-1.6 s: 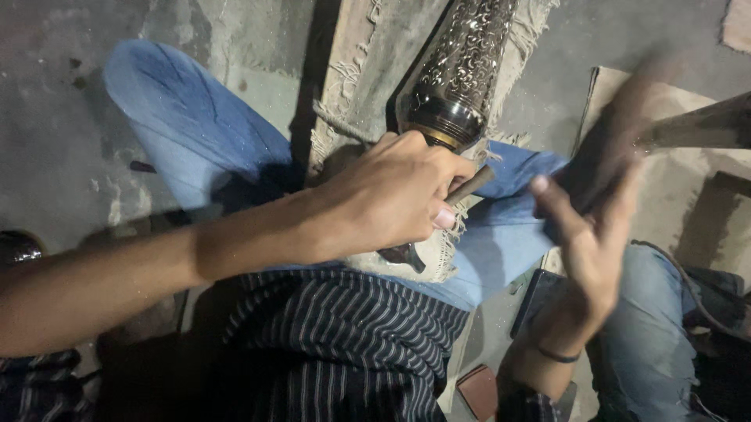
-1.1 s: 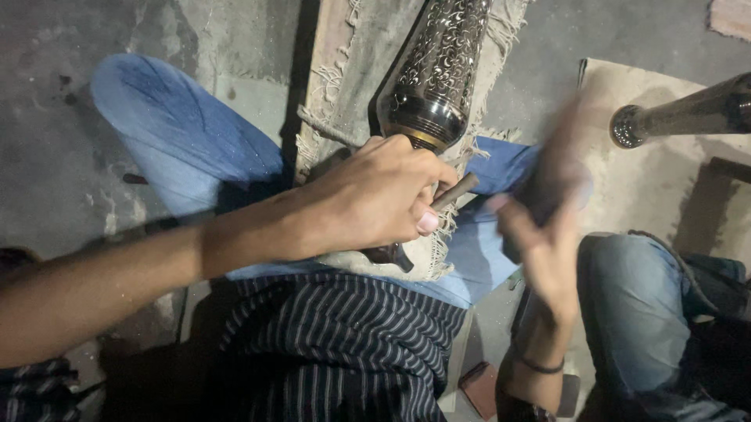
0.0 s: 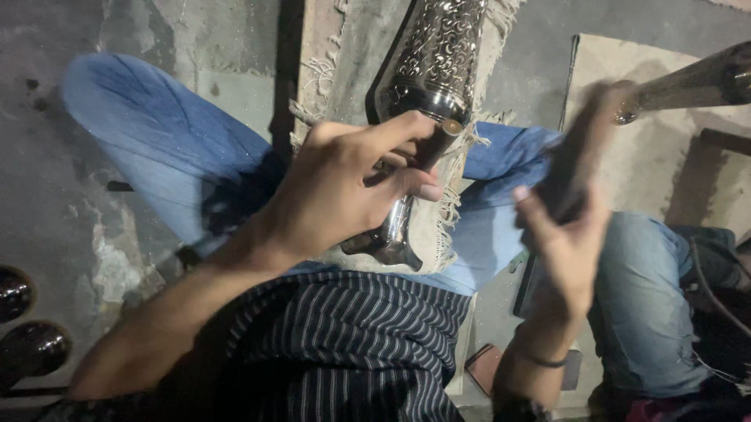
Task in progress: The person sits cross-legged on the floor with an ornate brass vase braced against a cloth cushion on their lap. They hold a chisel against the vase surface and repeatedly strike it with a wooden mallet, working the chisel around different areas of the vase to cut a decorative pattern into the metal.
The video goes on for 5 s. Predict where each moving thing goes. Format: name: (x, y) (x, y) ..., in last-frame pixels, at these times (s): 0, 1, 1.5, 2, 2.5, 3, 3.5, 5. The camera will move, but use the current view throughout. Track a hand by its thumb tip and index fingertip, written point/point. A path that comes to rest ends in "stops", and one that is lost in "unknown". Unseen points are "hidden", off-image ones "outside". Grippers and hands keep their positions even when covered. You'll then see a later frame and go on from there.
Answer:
metal chisel: (434, 149) (446, 168) (447, 155) (474, 156) (472, 158) (443, 139) (420, 150) (429, 143)
wooden mallet: (577, 158) (528, 129) (634, 69) (597, 121) (541, 132) (563, 73) (504, 102) (605, 33)
left hand: (444, 181)/(442, 142) (429, 183)/(435, 162) (441, 180)/(445, 155) (457, 184)/(481, 135) (459, 177)/(481, 135) (435, 158)/(441, 150) (427, 169)/(415, 142) (429, 166)/(420, 153)
right hand: (516, 191)/(552, 147) (565, 165)/(598, 93) (516, 128)/outside (565, 169)/(606, 124) (549, 171)/(561, 122) (542, 114)/(557, 39) (555, 138)/(511, 53) (503, 96)/(511, 16)

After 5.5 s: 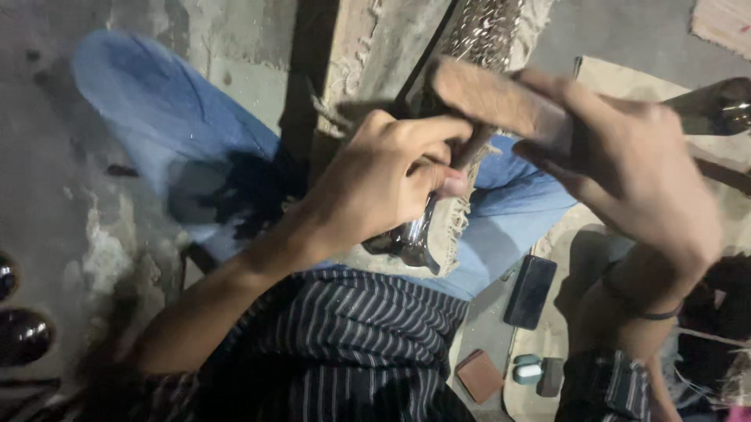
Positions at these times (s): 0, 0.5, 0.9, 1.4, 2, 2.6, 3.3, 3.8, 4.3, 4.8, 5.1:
metal chisel: (467, 154) (478, 152) (477, 152) (435, 137) (408, 134) (410, 136) (438, 141) (469, 143) (450, 135) (420, 138) (422, 146)
wooden mallet: (516, 111) (662, 112) (586, 103) (561, 34) (513, 46) (588, 20) (604, 29) (660, 49) (549, 76) (555, 26) (474, 93)
left hand: (461, 176)/(469, 133) (460, 168)/(490, 131) (460, 166)/(477, 134) (438, 164)/(428, 149) (419, 150)/(421, 140) (423, 160)/(414, 150) (443, 167)/(439, 153) (460, 171)/(471, 151) (446, 164)/(450, 110) (431, 168)/(424, 156) (432, 170)/(424, 137)
right hand: (545, 155)/(546, 98) (574, 144)/(654, 65) (552, 130)/(585, 88) (569, 133)/(549, 63) (538, 126)/(530, 23) (555, 96)/(562, 39) (584, 106)/(559, 56) (589, 107)/(651, 34) (540, 125)/(546, 25) (567, 105)/(534, 49) (542, 108)/(494, 36)

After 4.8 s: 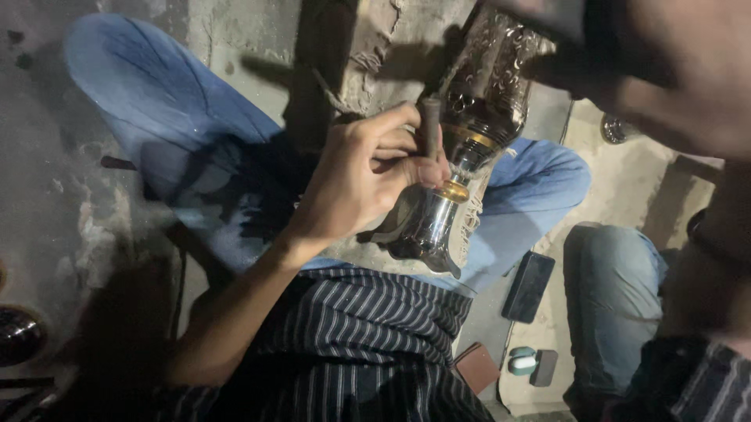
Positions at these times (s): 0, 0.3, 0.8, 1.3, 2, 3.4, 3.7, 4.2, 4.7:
metal chisel: (431, 136) (432, 144) (422, 130) (446, 135) (447, 129) (440, 133) (431, 133) (419, 132) (182, 22)
wooden mallet: (569, 26) (485, 90) (577, 15) (500, 78) (599, 39) (605, 32) (487, 72) (602, 34) (551, 197)
left hand: (441, 167)/(434, 154) (442, 169)/(434, 135) (435, 157)/(429, 149) (448, 162)/(457, 146) (442, 166)/(451, 149) (448, 171)/(450, 151) (447, 163)/(438, 150) (432, 155)/(431, 145) outside
right hand: (577, 106)/(547, 48) (553, 109)/(507, 34) (575, 62)/(560, 9) (543, 129)/(517, 34) (566, 117)/(564, 45) (547, 77)/(519, 22) (541, 109)/(529, 58) (546, 88)/(599, 4) (524, 197)/(559, 166)

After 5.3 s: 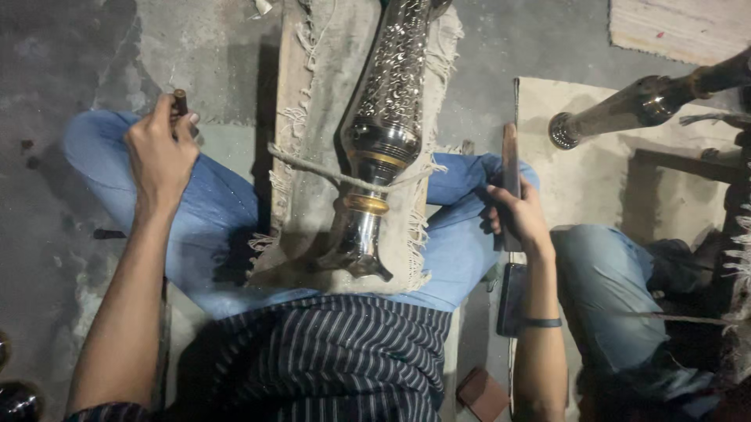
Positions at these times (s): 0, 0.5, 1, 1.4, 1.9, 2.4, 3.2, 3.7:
metal chisel: (181, 109) (183, 99) (204, 87) (192, 92) (191, 122) (334, 159) (286, 118) (453, 153)
wooden mallet: (510, 188) (502, 175) (502, 165) (506, 175) (515, 191) (471, 154) (496, 195) (485, 194)
left hand: (199, 96)/(187, 90) (204, 85)/(188, 61) (228, 77)/(215, 52) (215, 79)/(201, 64) (210, 109)/(196, 103) (335, 176)/(342, 152) (307, 123)/(305, 117) (430, 158)/(464, 150)
right hand: (484, 180)/(490, 175) (477, 169)/(483, 164) (474, 150)/(483, 150) (475, 166)/(491, 155) (478, 186)/(501, 169) (422, 183)/(447, 157) (449, 207)/(472, 190) (458, 212)/(495, 190)

